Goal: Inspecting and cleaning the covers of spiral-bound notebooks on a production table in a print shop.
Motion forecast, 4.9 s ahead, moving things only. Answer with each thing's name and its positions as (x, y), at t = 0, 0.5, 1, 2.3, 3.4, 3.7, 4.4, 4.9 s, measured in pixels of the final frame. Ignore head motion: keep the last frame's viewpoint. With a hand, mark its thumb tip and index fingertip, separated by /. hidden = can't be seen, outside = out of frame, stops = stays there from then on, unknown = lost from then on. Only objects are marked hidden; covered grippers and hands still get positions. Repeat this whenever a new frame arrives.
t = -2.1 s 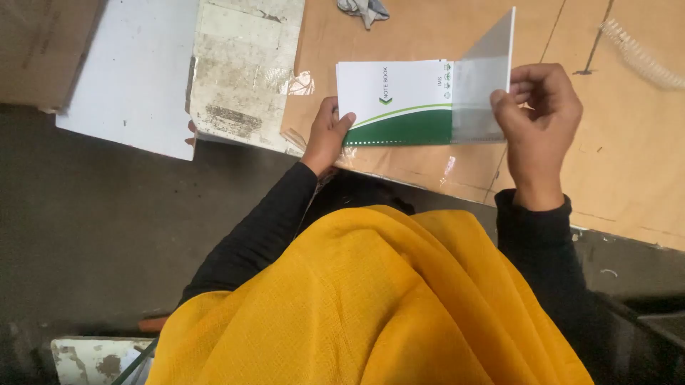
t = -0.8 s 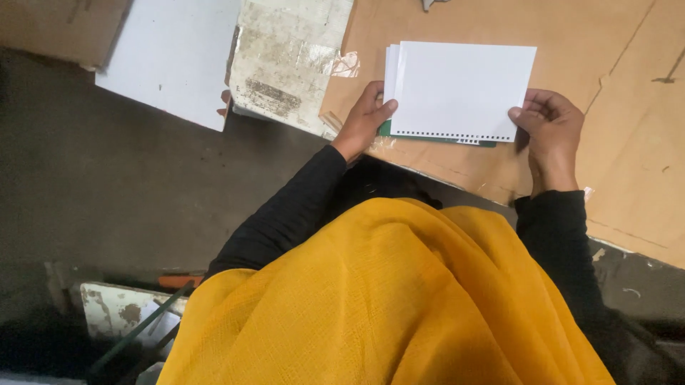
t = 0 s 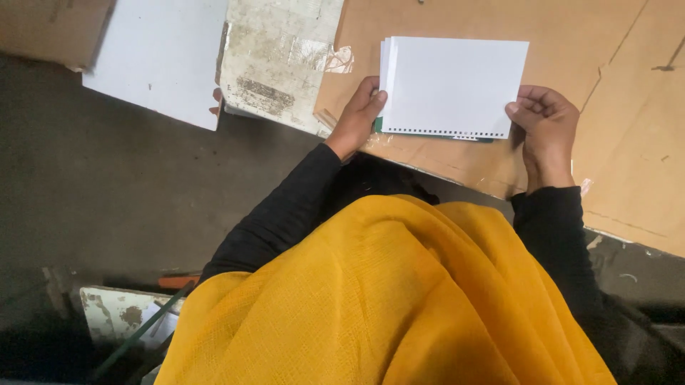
green and white notebook front cover: (379, 122) (376, 123) (376, 123) (346, 51) (314, 23) (309, 24) (463, 117) (442, 106)
glossy white punched back cover: (453, 88) (450, 88) (450, 88) (537, 69) (508, 99) (503, 107) (410, 168) (440, 158)
stack of punched notebook pages: hidden hidden hidden hidden (415, 90) (412, 69) (434, 64) (443, 62)
left hand: (383, 92)/(389, 86) (382, 91)/(388, 86) (382, 91)/(388, 85) (293, 75)/(284, 49) (235, 59)/(240, 14) (232, 59)/(241, 22) (401, 122)/(401, 113) (392, 112)/(386, 106)
right hand: (508, 106)/(515, 92) (503, 107)/(512, 94) (503, 106)/(511, 93) (582, 116)/(613, 92) (576, 98)/(583, 99) (559, 108)/(578, 115) (517, 135)/(510, 135) (505, 134)/(501, 127)

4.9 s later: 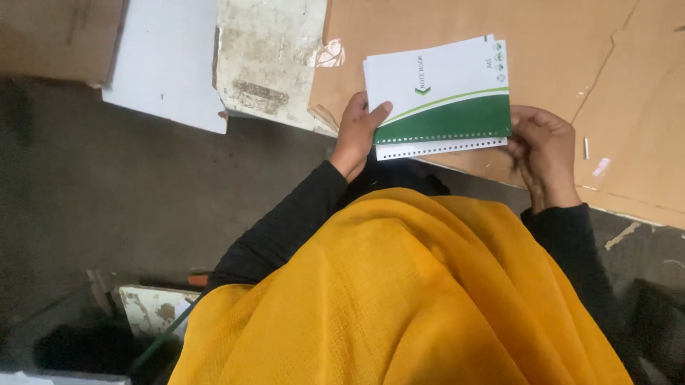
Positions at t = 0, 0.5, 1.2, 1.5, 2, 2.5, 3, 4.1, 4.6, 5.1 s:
green and white notebook front cover: (439, 93) (436, 95) (436, 98) (433, 98) (430, 98) (426, 96) (428, 97) (429, 137) (427, 141) (424, 146)
glossy white punched back cover: (441, 148) (435, 149) (441, 149) (440, 149) (443, 151) (440, 148) (443, 149) (466, 79) (451, 85) (440, 90)
stack of punched notebook pages: (437, 47) (429, 45) (444, 45) (456, 45) (455, 43) (447, 41) (447, 43) hidden hidden hidden
left hand: (387, 103)/(381, 97) (384, 104)/(382, 97) (382, 110)/(376, 99) (382, 111)/(377, 98) (382, 113)/(375, 100) (379, 110)/(371, 99) (381, 111)/(372, 100) (388, 110)/(383, 95) (387, 115)/(385, 87) (371, 99)/(377, 88)
right hand: (508, 117)/(503, 111) (504, 128)/(508, 105) (502, 130)/(510, 101) (502, 130)/(508, 102) (500, 131)/(506, 102) (500, 132)/(506, 103) (501, 131)/(506, 103) (522, 121)/(532, 96) (509, 121)/(517, 97) (500, 122)/(508, 100)

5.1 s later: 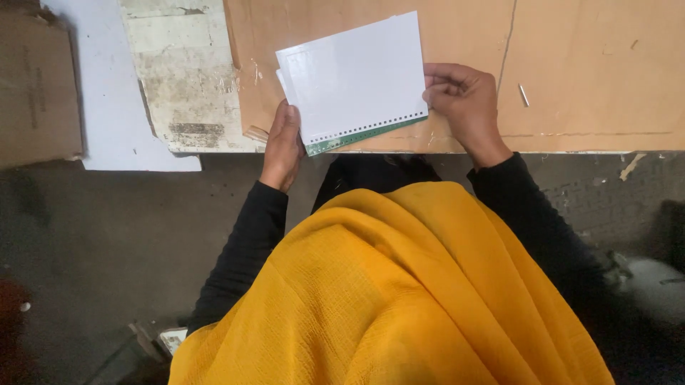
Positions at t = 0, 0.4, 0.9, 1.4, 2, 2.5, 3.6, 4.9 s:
green and white notebook front cover: (362, 136) (357, 139) (350, 142) (346, 143) (356, 137) (358, 133) (293, 93) (387, 80)
glossy white punched back cover: (355, 78) (354, 82) (354, 84) (355, 84) (365, 76) (373, 68) (453, 29) (343, 24)
left hand: (289, 106)/(301, 92) (291, 106)/(303, 92) (291, 106)/(299, 91) (293, 107)/(303, 92) (290, 105)/(306, 96) (308, 107)/(307, 92) (247, 118)/(241, 100) (334, 90)/(317, 66)
right hand: (424, 92)/(424, 68) (425, 92)/(419, 70) (425, 96)/(416, 71) (425, 96)/(418, 72) (430, 89)/(426, 65) (441, 84)/(438, 59) (513, 61)/(517, 38) (421, 90)/(435, 52)

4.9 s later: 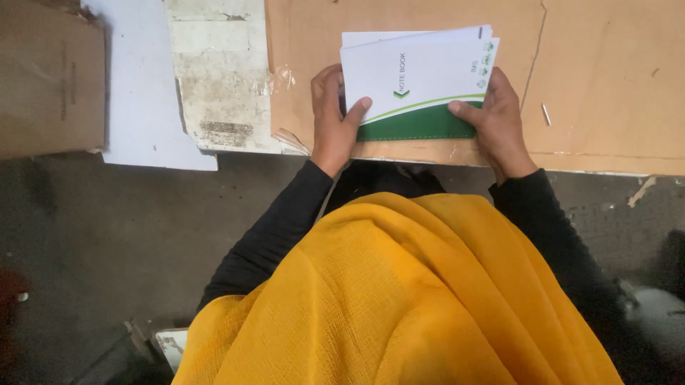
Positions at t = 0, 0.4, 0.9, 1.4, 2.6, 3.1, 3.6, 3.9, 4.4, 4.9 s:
green and white notebook front cover: (417, 92) (430, 99) (435, 103) (439, 100) (445, 99) (439, 104) (430, 103) (431, 102) (431, 108) (437, 107)
glossy white punched back cover: (380, 37) (432, 85) (434, 90) (438, 86) (445, 86) (439, 90) (429, 90) (430, 87) (427, 95) outside
stack of punched notebook pages: (439, 35) (429, 92) (432, 97) (436, 93) (436, 94) (436, 99) (426, 97) (428, 95) (427, 102) (434, 101)
left hand: (366, 99)/(351, 75) (370, 104)/(336, 89) (373, 103)/(364, 97) (382, 102)/(369, 94) (369, 105)/(368, 91) (373, 103)/(371, 92) (378, 103)/(372, 97) (384, 105)/(374, 91) (373, 111)/(371, 85) (379, 103)/(380, 101)
right hand: (450, 103)/(465, 68) (443, 99)/(475, 81) (439, 102)/(477, 88) (440, 107)/(478, 79) (350, 145)/(336, 114) (337, 163)/(300, 149) (457, 88)/(456, 82) (464, 83)/(458, 81) (502, 88)/(465, 91) outside

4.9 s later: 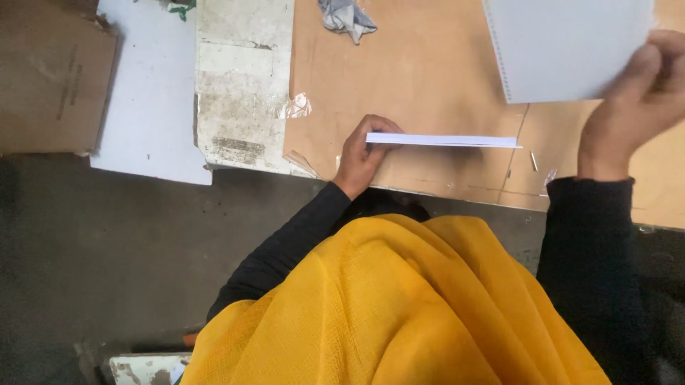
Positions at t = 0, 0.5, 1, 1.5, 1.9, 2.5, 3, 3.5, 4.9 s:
green and white notebook front cover: (443, 145) (442, 148) (441, 150) (439, 157) (437, 157) (393, 146) (369, 144) (338, 134) (338, 134)
glossy white punched back cover: (567, 37) (496, 57) stops
stack of punched notebook pages: (442, 140) (441, 142) (441, 142) (440, 145) (433, 139) (509, 82) (452, 109) (392, 120) (383, 129)
left hand: (392, 137)/(394, 136) (388, 140)/(393, 135) (392, 136)/(391, 135) (388, 140)/(391, 137) (392, 137)/(392, 137) (345, 129)/(344, 118) (328, 117)/(318, 95) (401, 144)/(402, 134) (392, 135)/(390, 119)
right hand: (653, 45)/(642, 50) (515, 123)/(509, 122) (515, 147)/(515, 130) (502, 163)/(499, 131) (489, 145)/(471, 126) (536, 129)/(545, 105) (490, 143)/(498, 126) (422, 161)/(434, 138) (420, 146)/(422, 133)

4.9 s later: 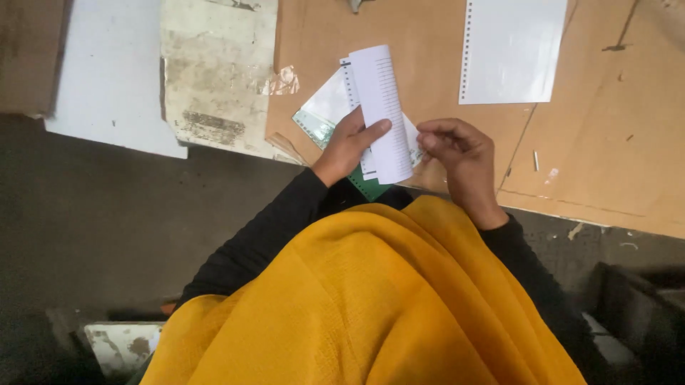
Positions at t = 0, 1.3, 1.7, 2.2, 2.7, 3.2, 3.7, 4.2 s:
stack of punched notebook pages: (380, 113) (391, 113) (387, 113) (387, 113) (385, 113) (391, 112) stops
right hand: (420, 138)/(424, 122) (405, 128)/(412, 119) (393, 140)/(410, 137) (390, 142)/(409, 137) (383, 144)/(408, 128) (395, 138)/(409, 134) outside/(500, 354) (393, 150)/(413, 133)

